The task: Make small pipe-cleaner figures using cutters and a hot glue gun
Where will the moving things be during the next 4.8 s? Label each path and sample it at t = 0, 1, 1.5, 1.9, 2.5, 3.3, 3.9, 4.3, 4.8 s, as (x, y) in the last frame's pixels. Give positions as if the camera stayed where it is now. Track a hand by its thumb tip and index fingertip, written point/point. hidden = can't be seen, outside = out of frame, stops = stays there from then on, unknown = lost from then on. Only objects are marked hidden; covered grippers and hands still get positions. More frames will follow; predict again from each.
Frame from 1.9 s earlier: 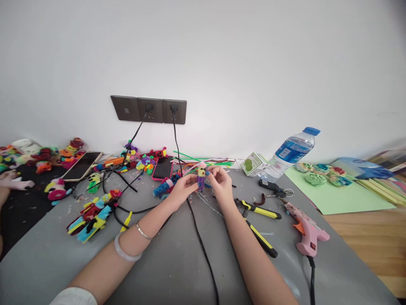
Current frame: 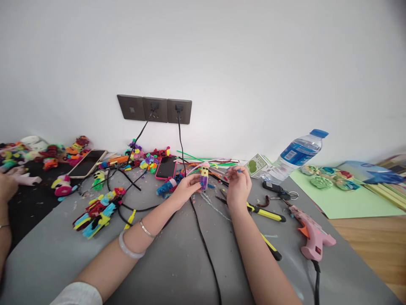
pink, yellow and purple pipe-cleaner figure: (204, 175) (207, 184) (193, 171) (220, 212) (224, 211) (222, 206) stops
left hand: (205, 184)/(206, 177) (205, 194)/(206, 185) (194, 179)/(193, 168) (215, 212)/(223, 205) (213, 213)/(224, 206) stops
right hand: (236, 172)/(235, 171) (250, 172)/(251, 170) (216, 177)/(209, 174) (206, 181)/(199, 179) (210, 178)/(202, 173) (220, 177)/(214, 172) (240, 170)/(242, 172) (235, 174)/(233, 163) (225, 181)/(221, 180)

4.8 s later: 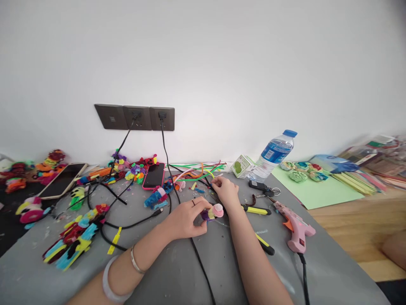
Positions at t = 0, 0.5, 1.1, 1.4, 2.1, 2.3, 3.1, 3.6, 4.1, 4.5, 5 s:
pink, yellow and purple pipe-cleaner figure: (212, 213) (212, 212) (212, 213) (213, 213) (212, 213) (212, 213) (215, 214) (193, 182) (208, 207) (204, 205) (203, 218)
pink pipe cleaner: hidden hidden hidden (207, 187) (207, 187) (207, 187) (230, 183) (243, 172) (245, 170) (233, 170) (202, 180)
left hand: (202, 221)/(212, 213) (202, 222)/(212, 213) (202, 220)/(212, 212) (202, 221)/(212, 214) (202, 221)/(212, 213) (202, 221)/(212, 213) (202, 223)/(215, 213) (186, 193)/(184, 180) (196, 213)/(199, 206) (194, 205)/(197, 202) (191, 187)/(188, 183)
right hand: (214, 185)/(211, 184) (221, 173)/(221, 172) (217, 182)/(211, 181) (211, 186)/(209, 186) (223, 169)/(223, 172) (207, 183)/(207, 179) (243, 165)/(238, 166) (251, 168)/(246, 170) (255, 171)/(252, 171) (245, 168)/(243, 169) (214, 175)/(207, 174)

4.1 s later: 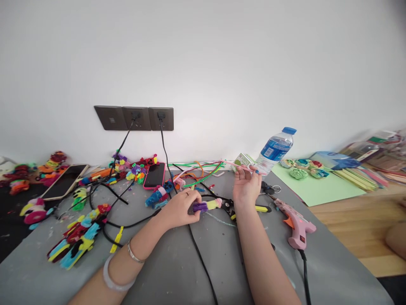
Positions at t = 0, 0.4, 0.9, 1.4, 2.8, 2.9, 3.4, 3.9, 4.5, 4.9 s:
pink, yellow and purple pipe-cleaner figure: (209, 205) (204, 204) (203, 216) stops
pink pipe cleaner: (244, 168) (233, 168) (202, 179) (212, 193) (206, 202) (207, 202) (198, 182) (202, 185) (199, 183) (198, 182)
left hand: (196, 211)/(200, 205) (194, 204)/(197, 201) (191, 186)/(188, 182) (197, 192)/(196, 187) (201, 197)/(199, 195) (201, 197)/(197, 197) (192, 185)/(190, 188) (196, 189)/(194, 193) (195, 188)/(192, 189) (194, 189)/(190, 187)
right hand: (254, 169)/(251, 169) (245, 166)/(242, 167) (214, 174)/(207, 172) (210, 177)/(208, 172) (201, 197)/(207, 196) (201, 196)/(208, 196) (203, 186)/(199, 176) (205, 185)/(203, 183) (207, 184)/(203, 175) (240, 220)/(238, 201)

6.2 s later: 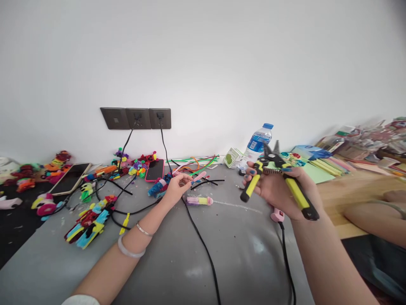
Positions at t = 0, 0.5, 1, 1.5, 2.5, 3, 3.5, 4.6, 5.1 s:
pink pipe cleaner: (199, 176) (198, 175) (200, 178) (201, 178) (193, 179) (191, 175) (192, 174) (194, 172) (195, 177)
yellow and black cutters: (271, 165) (216, 192) (215, 191) (215, 193) (220, 179) (226, 178) stops
left hand: (192, 183)/(192, 182) (191, 181)/(191, 181) (192, 183)/(194, 183) (192, 184)/(194, 183) (188, 183)/(191, 182) (188, 178)/(189, 178) (186, 178)/(186, 177) (188, 175)/(190, 177) (195, 179)/(193, 182)
right hand: (279, 169)/(255, 162) (225, 193)/(212, 201) (220, 192)/(210, 197) (215, 195)/(211, 203) (218, 182)/(222, 174) (194, 174)/(192, 173) (196, 173)/(197, 172) (198, 170)/(197, 172) (197, 173)/(195, 175)

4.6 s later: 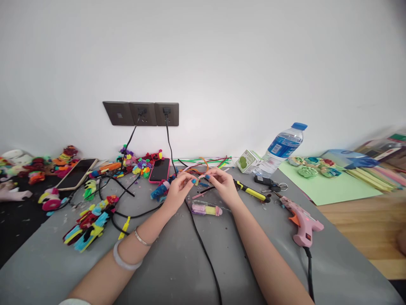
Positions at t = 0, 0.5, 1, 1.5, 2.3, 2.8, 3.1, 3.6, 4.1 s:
pink pipe cleaner: (201, 177) (202, 182) (197, 181) (200, 180) (200, 186) (201, 181) (201, 183) (198, 181) (199, 180)
left hand: (195, 180)/(197, 182) (202, 186)/(200, 188) (196, 178)/(194, 181) (198, 180)/(197, 184) (204, 195)/(200, 194) (204, 193)/(200, 194) (204, 194)/(199, 195) (196, 180)/(193, 183) (196, 179)/(195, 183)
right hand: (206, 175)/(205, 176) (205, 178)/(203, 181) (199, 183)/(201, 185) (205, 177)/(204, 180) (202, 183)/(200, 182) (205, 179)/(203, 178) (203, 180)/(202, 177) (201, 181)/(205, 185) (205, 176)/(205, 179)

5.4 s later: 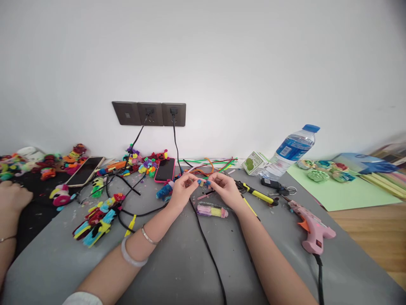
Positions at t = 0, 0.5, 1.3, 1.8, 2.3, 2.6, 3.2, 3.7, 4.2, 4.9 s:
pink pipe cleaner: (204, 182) (209, 182) (207, 177) (208, 175) (203, 180) (203, 180) (206, 182) (212, 179) (214, 178) (208, 182)
left hand: (200, 181)/(198, 183) (204, 189)/(199, 191) (206, 184)/(202, 189) (202, 180)/(201, 181) (199, 178)/(197, 179) (199, 178)/(196, 179) (204, 182)/(201, 184) (206, 184)/(203, 186) (208, 185)/(204, 187) (199, 189)/(201, 193)
right hand: (208, 180)/(209, 183) (214, 176)/(220, 173) (207, 183)/(206, 182) (209, 181)/(209, 182) (209, 182)/(208, 183) (210, 183)/(210, 183) (210, 181)/(209, 183) (211, 181)/(210, 182) (212, 181)/(212, 182) (207, 181)/(211, 186)

